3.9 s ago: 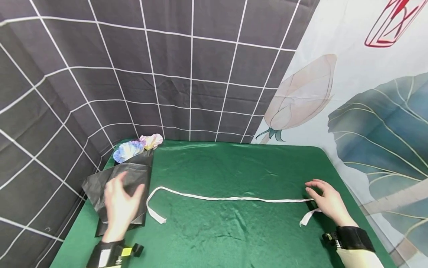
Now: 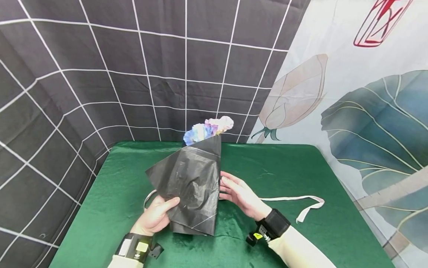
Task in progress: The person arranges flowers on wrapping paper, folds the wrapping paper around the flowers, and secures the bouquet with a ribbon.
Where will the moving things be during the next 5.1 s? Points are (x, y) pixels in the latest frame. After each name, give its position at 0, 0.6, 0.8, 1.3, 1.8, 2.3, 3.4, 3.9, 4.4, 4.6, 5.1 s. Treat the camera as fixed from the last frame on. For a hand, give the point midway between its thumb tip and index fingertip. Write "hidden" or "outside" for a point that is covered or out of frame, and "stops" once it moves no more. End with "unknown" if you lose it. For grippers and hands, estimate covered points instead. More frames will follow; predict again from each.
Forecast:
flower bouquet wrapped in black paper: hidden (214, 183) (216, 183) (219, 181) (221, 181) (222, 181) (223, 177) stops
right hand: (223, 177) (222, 174) (223, 175) (227, 175) (228, 173) (226, 173) (232, 172) stops

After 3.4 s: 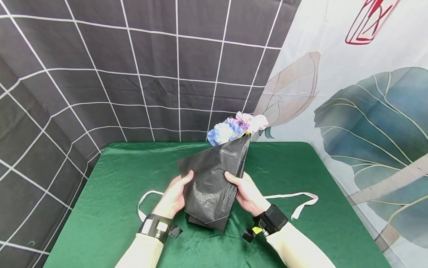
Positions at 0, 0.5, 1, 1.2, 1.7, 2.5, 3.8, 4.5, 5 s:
flower bouquet wrapped in black paper: (218, 177) (218, 179) (220, 179) (219, 177) (219, 177) (219, 177) (230, 173) (226, 183) (227, 188)
left hand: (198, 172) (195, 171) (188, 160) (211, 170) (206, 166) (208, 172) (220, 201) (222, 209) (233, 190)
right hand: (227, 171) (226, 174) (227, 174) (226, 172) (224, 172) (225, 172) (234, 171) (230, 181) (229, 186)

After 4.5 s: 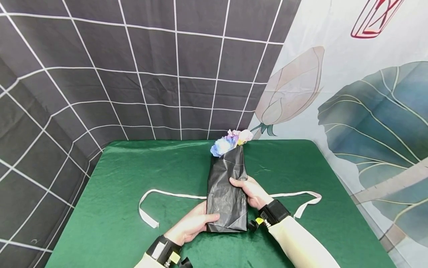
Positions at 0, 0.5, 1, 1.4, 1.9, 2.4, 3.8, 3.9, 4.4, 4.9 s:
left hand: (223, 208) (234, 189) (232, 188) unknown
right hand: (231, 180) (230, 185) (230, 186) (232, 186) (237, 183) (239, 181) (252, 196) (258, 191) (248, 192) (231, 207)

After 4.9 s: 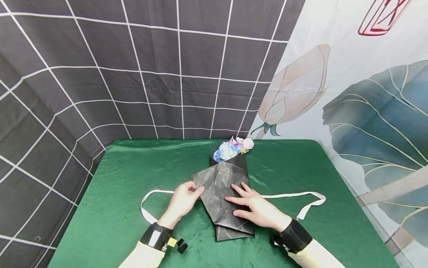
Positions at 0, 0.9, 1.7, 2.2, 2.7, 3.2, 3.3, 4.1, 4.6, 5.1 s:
left hand: (203, 193) (225, 207) (219, 194) (213, 172) (210, 175) (207, 169) (210, 171) (222, 188) (219, 195) (220, 189)
right hand: (233, 208) (236, 203) (234, 191) (236, 192) (237, 193) (240, 188) (241, 187) (238, 189) (242, 189) (246, 186)

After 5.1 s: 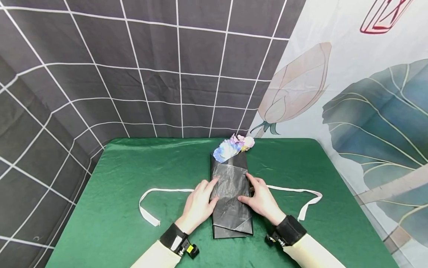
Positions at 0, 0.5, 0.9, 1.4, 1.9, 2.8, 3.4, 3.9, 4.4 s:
left hand: (220, 188) (225, 193) (182, 189) (183, 186) (179, 174) (243, 187) (232, 187) (230, 177) (231, 180)
right hand: (246, 185) (250, 182) (279, 190) (276, 191) (274, 182) (227, 199) (233, 198) (236, 193) (238, 191)

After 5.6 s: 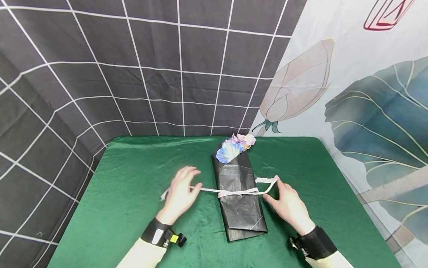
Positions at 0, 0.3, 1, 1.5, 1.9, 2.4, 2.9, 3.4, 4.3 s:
left hand: (204, 179) (226, 187) (221, 192) (208, 192) (194, 194) (183, 195) (178, 193) (180, 191) (209, 195)
right hand: (273, 189) (258, 195) (248, 195) (256, 195) (268, 196) (274, 197) (279, 200) (278, 201) (251, 198)

